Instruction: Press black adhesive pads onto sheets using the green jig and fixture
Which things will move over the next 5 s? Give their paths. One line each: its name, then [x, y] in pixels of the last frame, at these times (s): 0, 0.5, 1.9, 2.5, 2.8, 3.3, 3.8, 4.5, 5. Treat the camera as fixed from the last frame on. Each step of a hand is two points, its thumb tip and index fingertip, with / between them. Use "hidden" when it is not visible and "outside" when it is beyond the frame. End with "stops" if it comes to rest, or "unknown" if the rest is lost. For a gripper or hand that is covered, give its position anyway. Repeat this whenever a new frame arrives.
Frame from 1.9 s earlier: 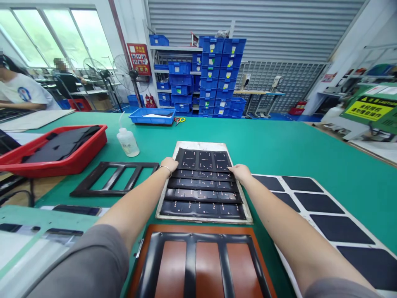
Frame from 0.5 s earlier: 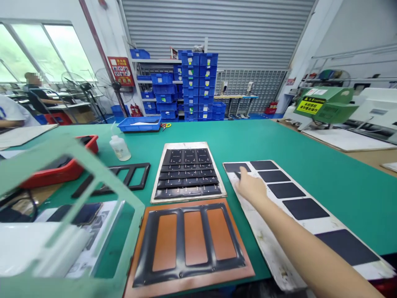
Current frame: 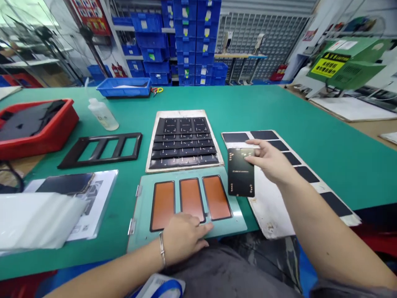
black adhesive pad: [241, 172] [214, 193] [215, 198] stops
black adhesive pad: [236, 137] [236, 137] [230, 137] [236, 137] [202, 189] [192, 201] [191, 203] [191, 207] [191, 207]
black adhesive pad: [335, 203] [335, 203] [335, 203] [335, 203] [335, 203] [335, 203] [335, 203] [320, 203] [326, 201]
left hand: [206, 246]/[210, 228] [208, 245]/[212, 229] [207, 245]/[212, 222] [192, 233]/[197, 212] [186, 241]/[181, 199] unknown
right hand: [244, 157]/[244, 143] [218, 180]/[216, 171] [220, 139]/[233, 129] [239, 132]/[243, 117] [203, 174]/[202, 157] [188, 187]/[186, 178] [188, 215]/[184, 190] [305, 202]/[328, 187] [322, 203]/[339, 190]

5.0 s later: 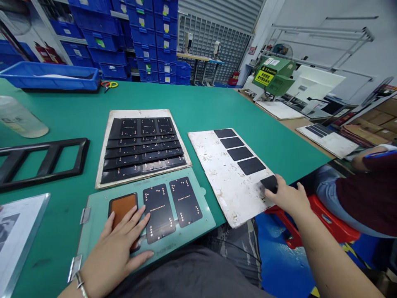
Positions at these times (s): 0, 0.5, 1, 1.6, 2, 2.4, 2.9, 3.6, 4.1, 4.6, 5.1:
green hinged jig lid: [152, 219] [152, 219] [152, 219] [152, 219] [152, 219] [152, 219] [152, 219] [152, 219] outside outside outside
black three-panel sheet: hidden hidden hidden hidden hidden hidden hidden hidden [139, 231] [139, 231] [145, 223]
black adhesive pad: [270, 185] [258, 171] [120, 223] [107, 238] [115, 234] [114, 237] [119, 227] stops
left hand: [150, 250]/[152, 213] [146, 251]/[145, 212] [111, 281]/[101, 230] unknown
right hand: [268, 187]/[277, 174] [265, 158]/[273, 145] [129, 199]/[132, 177] [114, 211]/[119, 198] [122, 209]/[121, 200] [128, 236]/[124, 212] [192, 196]/[194, 182] [189, 208]/[188, 176] [162, 215]/[151, 190] [98, 262]/[90, 222] [80, 235]/[100, 231]

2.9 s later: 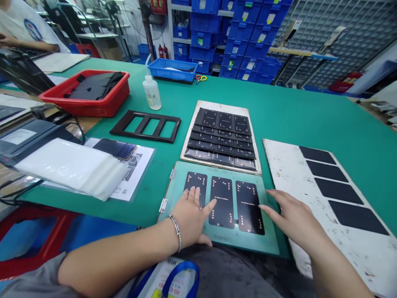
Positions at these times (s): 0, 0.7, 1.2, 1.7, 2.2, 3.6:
green hinged jig lid: [220, 205] [220, 205] [85, 137] [95, 173] stops
black three-panel sheet: hidden hidden [216, 206] [216, 206] [218, 202] [253, 189]
black adhesive pad: [249, 207] [249, 207] [249, 207] [249, 207] [249, 207] [257, 197]
black adhesive pad: [221, 202] [221, 202] [221, 202] [221, 202] [221, 202] [243, 188]
black adhesive pad: [195, 190] [195, 190] [195, 190] [195, 190] [195, 190] [226, 173]
left hand: [212, 251]/[213, 199] [207, 255]/[216, 201] [154, 211]/[144, 175] [159, 230]/[169, 214] [162, 212]/[168, 190] [265, 197]/[246, 195]
right hand: [261, 203]/[264, 190] [254, 213]/[261, 181] [233, 204]/[229, 177] [182, 208]/[181, 178] [174, 182]/[180, 186] [279, 223]/[256, 225]

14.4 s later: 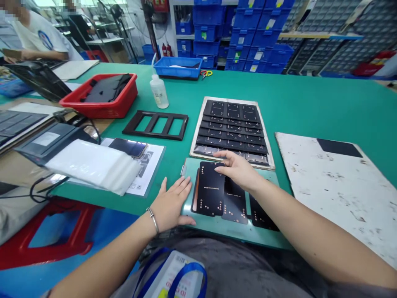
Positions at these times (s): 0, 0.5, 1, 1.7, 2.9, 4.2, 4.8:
green hinged jig lid: [233, 201] [233, 201] [233, 201] [233, 201] [97, 170] [115, 176] [115, 176]
black three-panel sheet: hidden hidden hidden hidden [224, 198] [232, 197] [230, 197]
black adhesive pad: [211, 189] [204, 190] [205, 192] [203, 187] stops
left hand: [196, 224]/[193, 185] [197, 225]/[195, 185] [194, 227]/[198, 192] [230, 250]/[231, 202] [134, 201]/[141, 199] [179, 214]/[183, 195] [180, 203]/[180, 187]
right hand: [215, 170]/[213, 156] [209, 171]/[208, 165] [212, 179]/[208, 170] [246, 188]/[245, 172] [224, 206]/[220, 181] [186, 181]/[192, 188] [192, 178]/[195, 187]

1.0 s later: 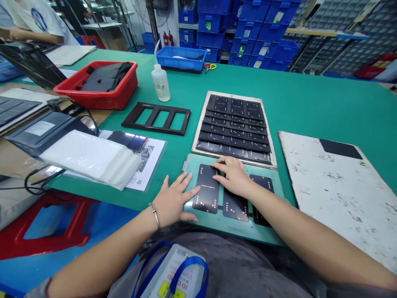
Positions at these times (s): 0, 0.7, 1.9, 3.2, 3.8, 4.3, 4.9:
green hinged jig lid: [234, 197] [234, 197] [96, 163] [115, 170] stops
black three-panel sheet: hidden hidden [227, 196] [235, 195] [233, 194] [243, 200] [269, 170]
black adhesive pad: [264, 199] [264, 199] [264, 199] [264, 199] [264, 199] [268, 204] [289, 184]
black adhesive pad: [236, 203] [236, 203] [236, 203] [236, 203] [236, 203] [246, 203] [288, 175]
black adhesive pad: [207, 189] [204, 184] [204, 184] [204, 184] [204, 184] [208, 186] [227, 153]
left hand: [195, 223]/[200, 189] [231, 247]/[234, 200] [136, 196]/[142, 194] [183, 211]/[186, 192] [183, 200]/[183, 183] [215, 201]/[209, 197] [272, 163]/[263, 161]
right hand: [214, 177]/[211, 167] [250, 187]/[248, 171] [226, 203]/[223, 178] [188, 178]/[194, 185] [195, 175]/[198, 184] [236, 261]/[228, 265] [308, 207]/[300, 206]

